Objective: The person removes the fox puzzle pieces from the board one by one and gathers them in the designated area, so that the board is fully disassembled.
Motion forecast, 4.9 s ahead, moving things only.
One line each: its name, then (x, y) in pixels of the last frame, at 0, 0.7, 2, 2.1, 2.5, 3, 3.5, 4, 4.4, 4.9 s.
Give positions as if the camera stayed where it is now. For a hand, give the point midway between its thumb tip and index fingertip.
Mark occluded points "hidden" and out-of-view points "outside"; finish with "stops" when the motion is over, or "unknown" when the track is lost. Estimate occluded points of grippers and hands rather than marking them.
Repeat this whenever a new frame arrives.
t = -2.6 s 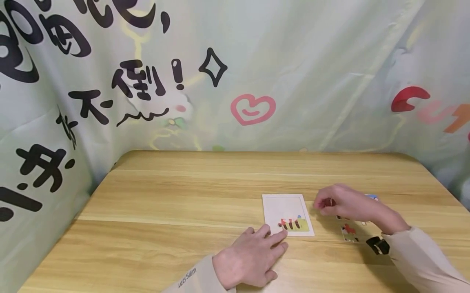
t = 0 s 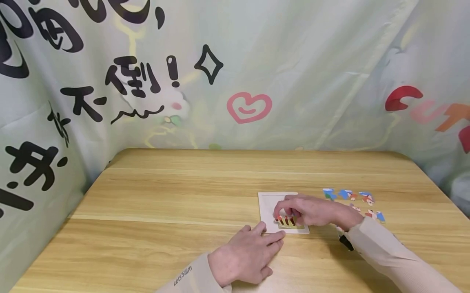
puzzle piece with fox legs: (286, 221) (285, 218) (306, 210) (313, 210) (334, 213) (356, 224) (368, 234) stops
right hand: (293, 220) (290, 217) (306, 207) (312, 208) (333, 210) (354, 221) (366, 230) (363, 223) (343, 210) (315, 208)

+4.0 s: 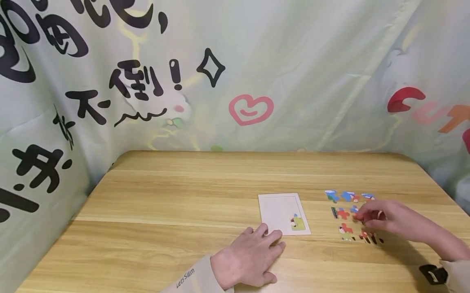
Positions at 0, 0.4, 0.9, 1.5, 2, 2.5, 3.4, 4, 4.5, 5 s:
yellow-green corner puzzle piece: (297, 223) (297, 223) (297, 223) (297, 223) (297, 223) (298, 224) (320, 219) (341, 221) (367, 226) (391, 236)
right hand: (366, 225) (345, 212) (317, 210) (301, 219) (301, 222) (301, 219) (324, 214) (346, 216) (371, 220) (394, 228)

